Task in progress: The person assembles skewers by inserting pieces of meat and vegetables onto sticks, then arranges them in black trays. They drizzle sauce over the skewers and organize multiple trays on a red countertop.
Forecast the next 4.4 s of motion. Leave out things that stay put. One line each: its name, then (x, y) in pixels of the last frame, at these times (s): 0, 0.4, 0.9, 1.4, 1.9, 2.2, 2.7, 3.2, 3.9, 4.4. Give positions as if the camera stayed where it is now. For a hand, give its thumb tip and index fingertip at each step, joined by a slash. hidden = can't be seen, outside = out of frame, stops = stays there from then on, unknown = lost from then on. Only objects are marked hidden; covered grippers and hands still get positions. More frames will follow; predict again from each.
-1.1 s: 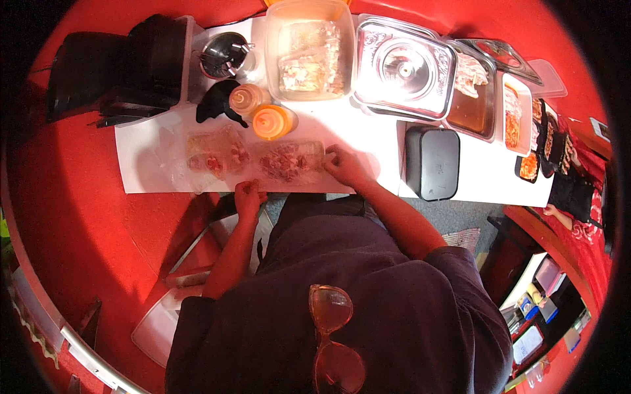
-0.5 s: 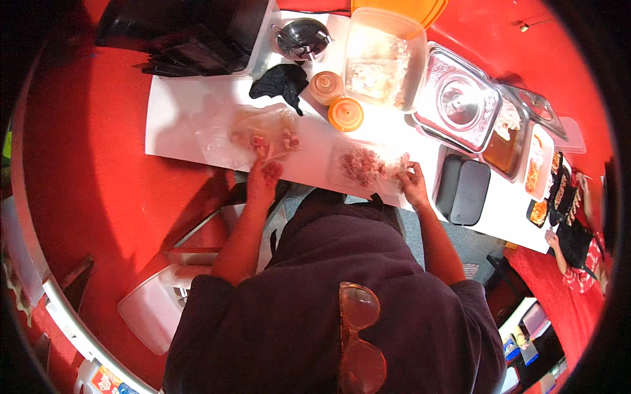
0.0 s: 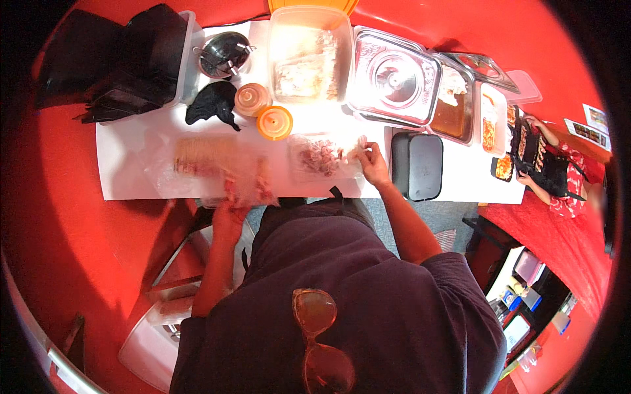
plastic-wrapped pile of meat skewers: (323, 156) (332, 165) (315, 164) (332, 160) (335, 151) (331, 148) (336, 157) hidden hidden (363, 140)
plastic sheet with a few skewers: (243, 181) (332, 162) (314, 160) (330, 156) (338, 148) (333, 145) (337, 153) hidden hidden hidden
plastic-wrapped row of skewers: (202, 157) (202, 157) (202, 157) (202, 157) (202, 153) (203, 148) (226, 177) (338, 166) (341, 162) (369, 106)
left hand: (231, 194)/(236, 188) (312, 177)/(317, 176) (294, 181)/(284, 169) (219, 193)/(218, 191) (194, 166)/(200, 162) (204, 165)/(206, 158) (233, 194)/(229, 185) (334, 184)/(327, 173) (326, 166)/(322, 161) (347, 117)/(338, 109)
right hand: (359, 153)/(362, 147) (360, 148)/(357, 145) (341, 149)/(339, 130) (361, 140)/(363, 128) (362, 149)/(371, 138) (363, 152)/(373, 141) (370, 155)/(378, 143) (373, 144)/(373, 132) (343, 147)/(346, 134) (390, 122)/(384, 107)

